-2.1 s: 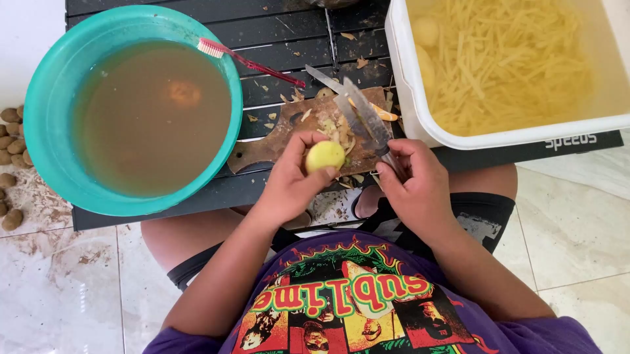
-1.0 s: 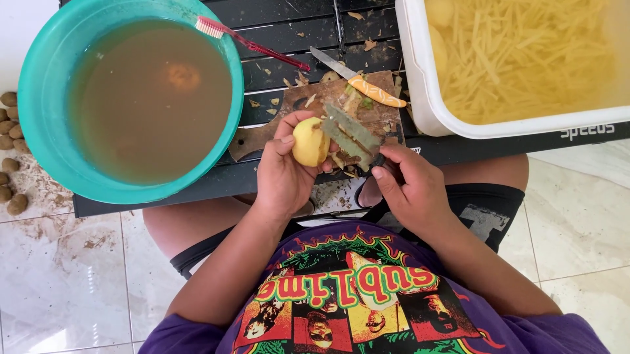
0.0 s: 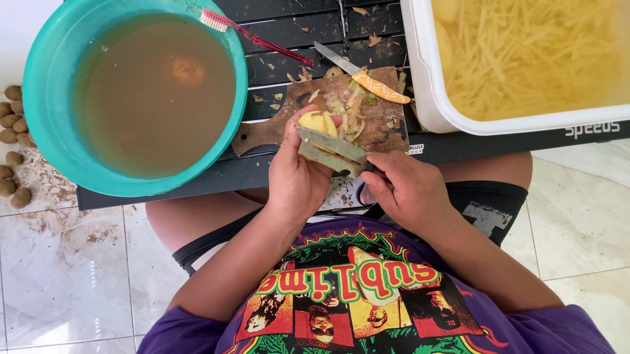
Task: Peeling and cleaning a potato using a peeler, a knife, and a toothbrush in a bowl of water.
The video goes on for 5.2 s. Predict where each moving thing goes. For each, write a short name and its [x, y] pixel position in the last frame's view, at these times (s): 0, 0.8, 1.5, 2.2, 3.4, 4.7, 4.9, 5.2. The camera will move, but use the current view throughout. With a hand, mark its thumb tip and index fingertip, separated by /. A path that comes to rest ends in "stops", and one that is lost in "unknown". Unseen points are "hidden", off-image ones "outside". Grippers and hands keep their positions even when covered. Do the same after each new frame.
peeled yellow potato: [317, 133] [319, 139] [324, 156] [333, 163] [314, 137] [311, 131] [318, 132] [320, 141]
metal peeler: [341, 154] [330, 152] [332, 141] [344, 124] [337, 148] [368, 115] [356, 125] [343, 146]
left hand: [293, 126]/[312, 109] [294, 131]/[311, 117] [304, 138]/[312, 118] [317, 151]/[325, 140] [291, 130]/[299, 120] [335, 135]/[312, 111] [332, 144]/[318, 111] [335, 163]/[327, 117]
right hand: [362, 172]/[366, 154] [356, 169]/[361, 152] [355, 163]/[362, 145] [367, 147]/[374, 132] [360, 172]/[368, 152] [385, 146]/[400, 132] [383, 153]/[385, 142] [371, 165]/[371, 148]

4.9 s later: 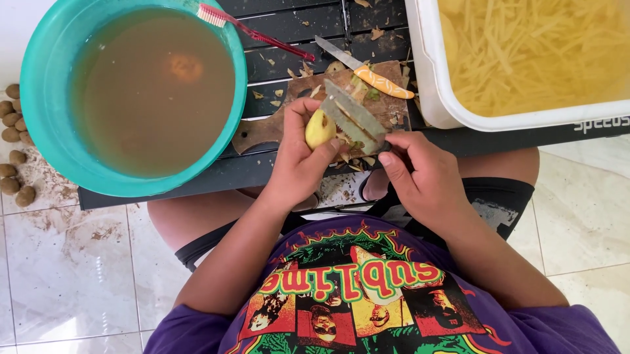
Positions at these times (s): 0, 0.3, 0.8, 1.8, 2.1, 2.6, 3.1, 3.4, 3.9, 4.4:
peeled yellow potato: [320, 130] [322, 138] [321, 143] [316, 158] [321, 155] [314, 134] [348, 136] [336, 141] [324, 142] [318, 141]
metal peeler: [359, 122] [345, 144] [340, 150] [347, 141] [370, 117] [383, 103] [399, 98] [362, 111] [355, 146] [366, 126]
left hand: [334, 141]/[320, 107] [337, 161]/[329, 114] [345, 165]/[325, 117] [341, 158]/[315, 133] [356, 159]/[328, 119] [301, 128]/[315, 107] [353, 154]/[337, 113] [353, 157]/[345, 119] [347, 160]/[336, 109] [350, 155]/[328, 118]
right hand: [386, 150]/[389, 139] [374, 163]/[374, 145] [371, 176]/[372, 157] [376, 172]/[379, 155] [387, 155]/[403, 138] [400, 135]/[412, 124] [406, 145]/[402, 131] [389, 148]/[397, 129] [385, 166]/[388, 149] [392, 156]/[399, 140]

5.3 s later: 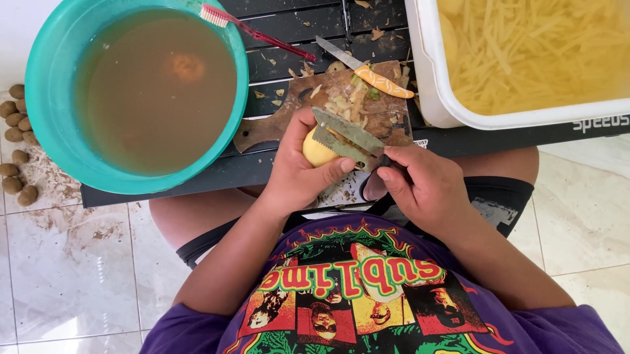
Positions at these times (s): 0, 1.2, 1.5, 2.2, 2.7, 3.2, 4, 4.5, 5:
peeled yellow potato: [321, 147] [323, 151] [322, 145] [324, 148] [326, 138] [340, 144] [319, 133] [330, 150] [325, 158]
metal peeler: [354, 143] [356, 132] [354, 145] [365, 126] [383, 112] [378, 108] [351, 144] [348, 141] [346, 155]
left hand: [350, 162]/[330, 118] [347, 158]/[324, 131] [344, 164]/[321, 120] [349, 169]/[322, 124] [339, 148]/[330, 110] [350, 153]/[356, 120] [337, 158]/[328, 107] [345, 170]/[344, 118] [348, 179]/[327, 129]
right hand: [382, 168]/[388, 147] [383, 162]/[388, 146] [383, 169]/[388, 149] [394, 159]/[399, 141] [400, 141]/[409, 127] [400, 145]/[408, 127] [382, 167]/[388, 149] [379, 167]/[382, 150] [375, 178]/[378, 163]

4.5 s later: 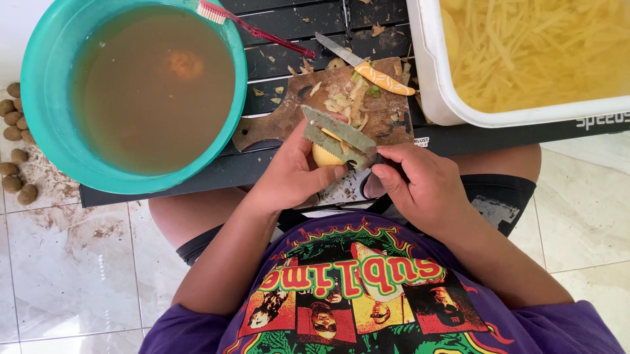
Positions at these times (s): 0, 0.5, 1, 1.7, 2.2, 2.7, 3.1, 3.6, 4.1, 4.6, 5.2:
peeled yellow potato: [329, 149] [324, 157] [320, 158] [342, 153] [324, 137] [317, 122] [313, 126] [320, 135] [299, 133] [293, 139] [305, 150]
metal peeler: [346, 141] [345, 154] [344, 148] [374, 105] [387, 97] [377, 106] [372, 112] [356, 95] [334, 100] stops
orange-handled knife: [363, 68] [363, 68] [363, 68] [363, 68] [363, 68] [363, 68] [363, 68] [363, 68] [359, 68] [350, 78] [390, 153]
left hand: [344, 169]/[343, 116] [347, 179]/[325, 128] [349, 176]/[332, 132] [344, 165]/[361, 113] [323, 150]/[338, 113] [296, 125]/[304, 101] [323, 146]/[292, 110] [324, 160]/[300, 106] [314, 151]/[295, 112] [312, 144]/[302, 113] [307, 171]/[322, 123]
right hand: [378, 166]/[381, 148] [374, 178]/[377, 161] [376, 175]/[379, 158] [392, 139]/[407, 124] [407, 138]/[420, 126] [397, 146]/[409, 131] [388, 146]/[405, 131] [380, 122]/[385, 106] [374, 84]/[376, 77] [358, 92]/[362, 81] [415, 167]/[387, 138]

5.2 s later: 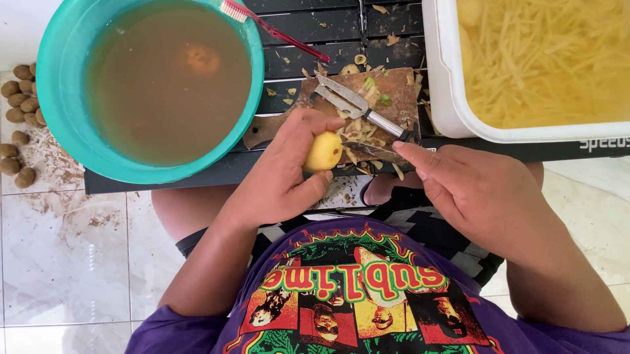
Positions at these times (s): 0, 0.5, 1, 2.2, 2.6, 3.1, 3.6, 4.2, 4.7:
peeled yellow potato: [323, 151] [325, 151] [325, 151] [340, 153] [311, 146] [319, 163] stops
orange-handled knife: [408, 159] [407, 161] [409, 162] [413, 178] [448, 165] [399, 183] [399, 181] [397, 180] [406, 176]
left hand: [323, 172]/[341, 126] [329, 171]/[342, 123] [329, 172]/[344, 123] [352, 174]/[360, 128] [322, 163]/[331, 121] [323, 176]/[343, 149] [333, 175]/[337, 136] [330, 181]/[329, 147] [336, 177]/[333, 141]
right hand: [427, 176]/[401, 145] [428, 180]/[400, 150] [428, 181]/[402, 151] [416, 191]/[392, 158] [465, 182]/[441, 146] [415, 197]/[390, 173] [412, 197]/[391, 173] [410, 190]/[387, 171] [415, 188]/[395, 166]

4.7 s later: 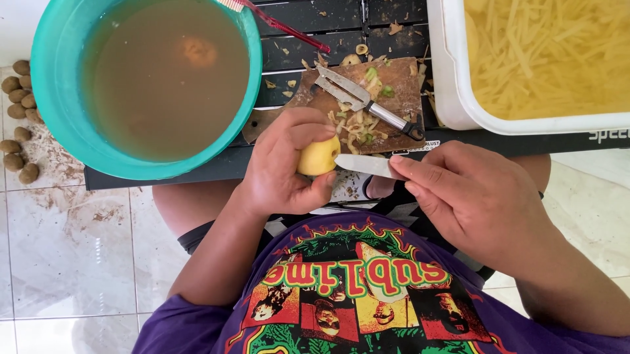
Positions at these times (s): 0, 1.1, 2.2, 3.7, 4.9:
peeled yellow potato: [318, 155] [325, 151] [332, 151] [341, 136] [333, 120]
orange-handled knife: [404, 170] [409, 168] [397, 172] [405, 161] [406, 104]
left hand: [333, 171]/[330, 134] [336, 151]/[331, 138] [319, 152]/[344, 125] [346, 144]/[347, 110] [353, 139]/[328, 122]
right hand: [415, 182]/[394, 160] [420, 185]/[397, 147] [402, 186]/[375, 150] [408, 174]/[386, 136] [411, 125]/[401, 87]

